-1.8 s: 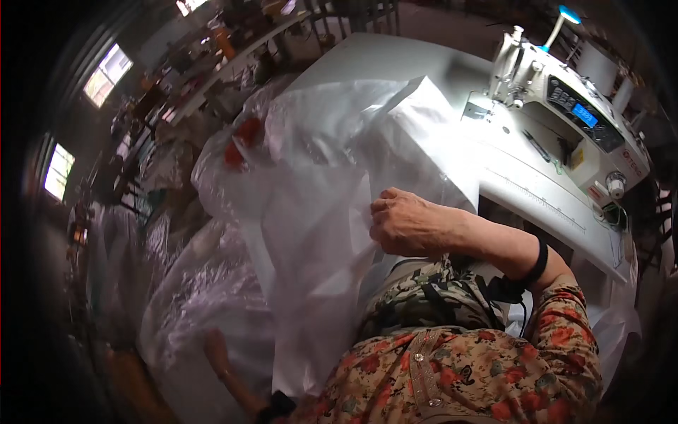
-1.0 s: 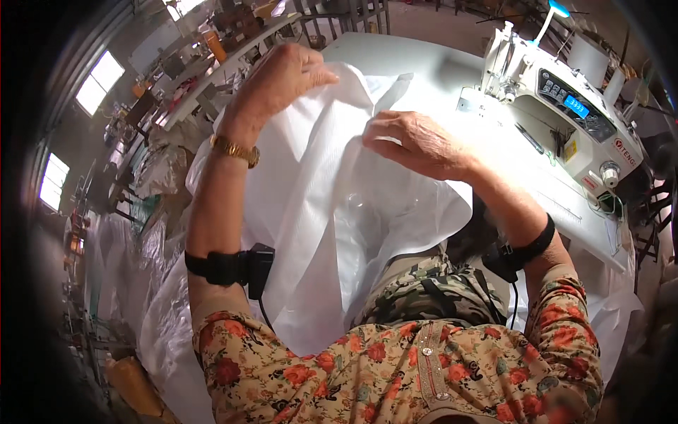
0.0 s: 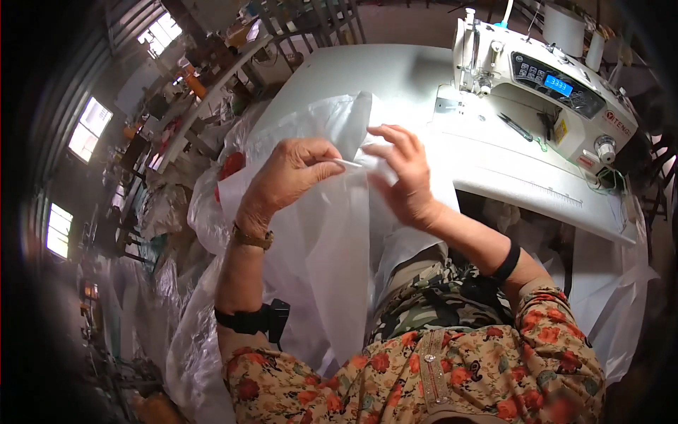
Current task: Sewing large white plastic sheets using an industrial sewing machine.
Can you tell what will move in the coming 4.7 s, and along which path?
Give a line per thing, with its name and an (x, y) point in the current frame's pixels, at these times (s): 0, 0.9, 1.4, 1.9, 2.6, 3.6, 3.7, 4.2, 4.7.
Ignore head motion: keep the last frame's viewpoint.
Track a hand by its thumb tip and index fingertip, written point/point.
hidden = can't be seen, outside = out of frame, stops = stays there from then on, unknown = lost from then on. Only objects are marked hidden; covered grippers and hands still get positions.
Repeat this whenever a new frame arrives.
large white plastic sheet: (328, 217) (366, 207) (349, 236) (378, 224) (412, 228) (414, 223) (433, 212) (458, 205) (426, 199)
left hand: (339, 170)/(333, 168) (370, 222)/(365, 211) (332, 277)/(333, 246) (355, 252)/(353, 247) (469, 169)/(458, 153) (440, 142)/(424, 134) (440, 132)/(421, 117) (500, 100)/(464, 96) (439, 57)/(432, 61)
right hand: (374, 169)/(368, 148) (463, 164)/(465, 156) (481, 142)/(481, 141) (485, 148)/(481, 148) (488, 166)/(477, 164) (493, 151)/(473, 145) (506, 138)/(479, 135) (512, 110)/(489, 110) (441, 241)/(439, 229)

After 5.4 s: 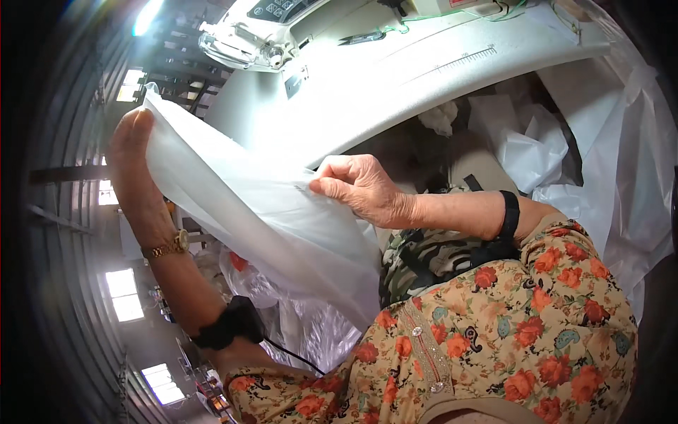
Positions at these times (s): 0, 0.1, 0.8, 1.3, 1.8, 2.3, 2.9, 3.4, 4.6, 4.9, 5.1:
large white plastic sheet: (270, 212) (267, 205) (278, 178) (316, 198) (315, 198) (306, 191) (303, 209) (300, 197) (296, 193) (287, 209) (289, 209)
left hand: (143, 108)/(150, 109) (148, 94)/(156, 93) (183, 55)/(185, 67) (252, 91)/(262, 89) (260, 90)/(267, 87) (275, 84)/(281, 90) (290, 78)/(292, 77) (253, 102)/(249, 104) (242, 148)/(223, 133) (303, 90)/(278, 55) (305, 75)/(292, 74)
right hand: (311, 185)/(322, 200) (316, 181)/(328, 192) (309, 119)/(305, 153) (362, 134)/(353, 121) (327, 114)/(333, 111) (309, 87)/(328, 55) (310, 90)/(311, 90) (342, 26)/(351, 38) (357, 30)/(358, 38) (328, 51)/(330, 62) (315, 61)/(321, 63)

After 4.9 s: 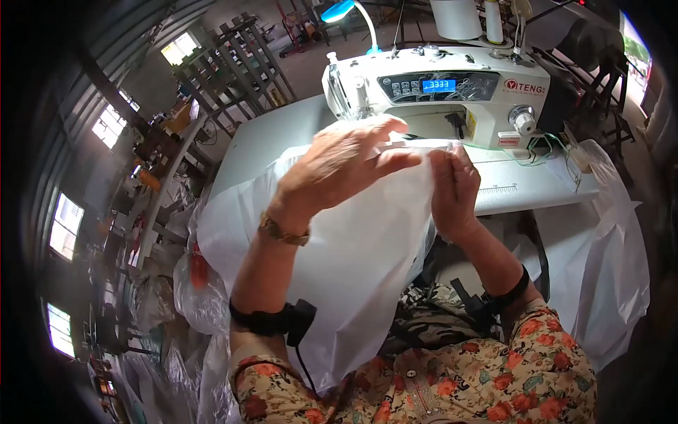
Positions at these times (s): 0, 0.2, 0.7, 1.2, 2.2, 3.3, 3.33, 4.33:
large white plastic sheet: (344, 249) (348, 250) (349, 247) (336, 267) (321, 252) (289, 243) (287, 244) (291, 229)
left hand: (412, 167)/(396, 130) (417, 158)/(401, 149) (397, 140)/(395, 150) (384, 162)/(381, 172) (366, 148)/(367, 152) (359, 161)/(354, 162) (361, 161)/(356, 162) (370, 185)/(367, 168)
right hand: (436, 150)/(429, 157) (426, 151)/(423, 153) (414, 184)/(412, 171) (398, 215)/(387, 179) (379, 180)/(378, 178) (375, 171)/(373, 167) stops

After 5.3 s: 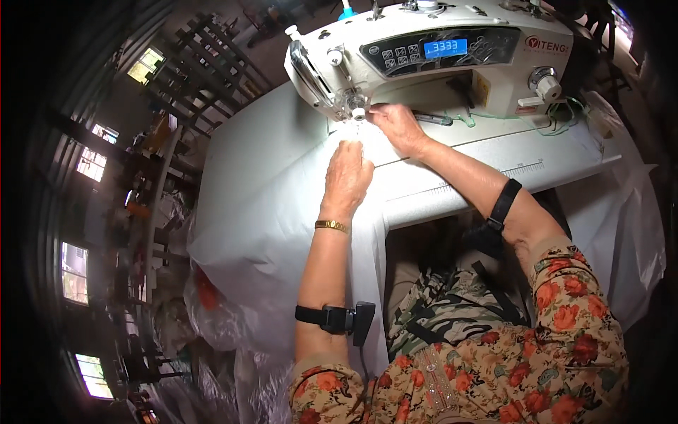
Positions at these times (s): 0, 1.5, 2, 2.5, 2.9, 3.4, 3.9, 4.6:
large white plastic sheet: (291, 233) (320, 255) (322, 254) (346, 256) (332, 267) (325, 273) (324, 286) (332, 291)
left hand: (361, 159)/(359, 152) (315, 196)/(294, 178) (305, 192)/(291, 173) (296, 210)/(284, 195) (389, 295)/(371, 266) (360, 308)/(354, 299) (350, 319)/(352, 311) (389, 310)/(384, 296)
right hand: (367, 117)/(364, 118) (399, 246)/(399, 238) (378, 297)/(392, 301) (470, 254)/(477, 261) (401, 267)/(401, 256) (384, 281)/(385, 285) (409, 285)/(397, 293) (411, 305)/(409, 308)

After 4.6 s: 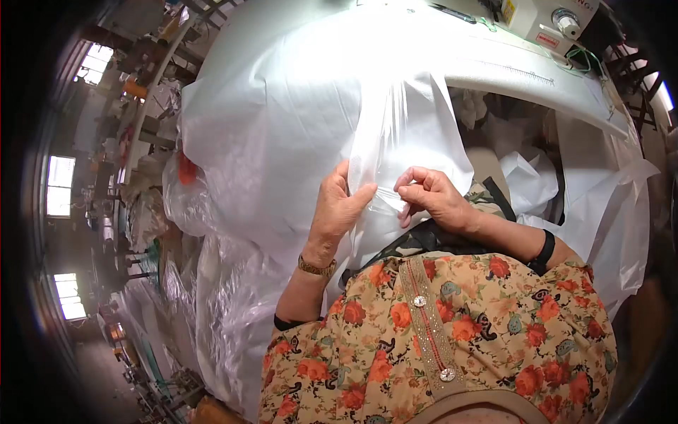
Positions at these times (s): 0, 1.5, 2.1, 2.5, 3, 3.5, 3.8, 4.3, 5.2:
large white plastic sheet: (318, 148) (320, 132) (299, 148) (295, 148) (289, 91) (286, 134) (301, 125) stops
left hand: (377, 184)/(375, 168) (391, 180)/(393, 182) (387, 186)/(388, 185) (379, 173)/(377, 184) (344, 98)/(335, 104) (375, 191)/(367, 198) (409, 182)/(395, 192) (427, 186)/(413, 192) (407, 153)/(404, 156)
right hand: (403, 186)/(398, 192) (455, 169)/(461, 167) (397, 213)/(403, 206) (395, 201)/(400, 194) (263, 137)/(248, 126) (393, 84)/(398, 84) (398, 17)/(410, 12) (395, 22)/(397, 21) (407, 43)/(406, 43)

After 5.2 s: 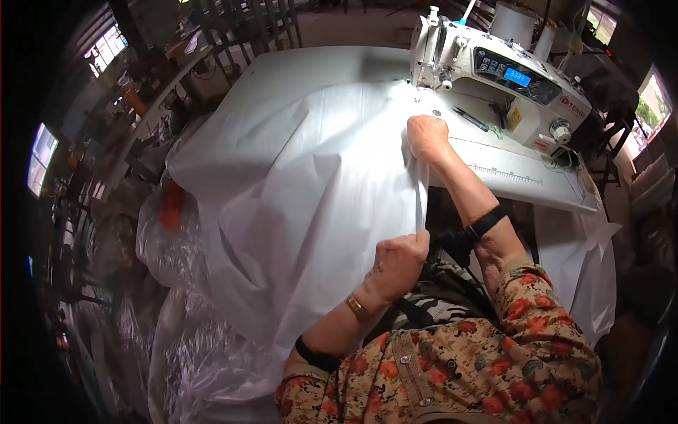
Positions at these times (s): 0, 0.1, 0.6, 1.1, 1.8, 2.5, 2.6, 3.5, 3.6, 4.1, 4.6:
large white plastic sheet: (318, 207) (318, 197) (314, 203) (326, 204) (322, 210) (350, 253) (349, 245) (337, 243) (341, 243) (348, 241) (370, 230)
left hand: (419, 245)/(417, 248) (420, 233)/(417, 234) (418, 244)/(411, 241) (401, 298)/(393, 279) (357, 294)/(347, 286) (284, 262)/(280, 260) (285, 258)/(279, 257) (296, 247)/(290, 246) (308, 255)/(302, 255) (394, 316)/(391, 317) (398, 307)/(393, 317)
right hand: (419, 139)/(418, 139) (417, 132)/(416, 130) (418, 155)/(427, 150) (392, 289)/(378, 283) (375, 338)/(353, 317) (440, 313)/(436, 316) (463, 292)/(463, 294) (384, 251)/(391, 249) (385, 283)/(389, 281) (402, 350)/(405, 345) (420, 333)/(422, 324)

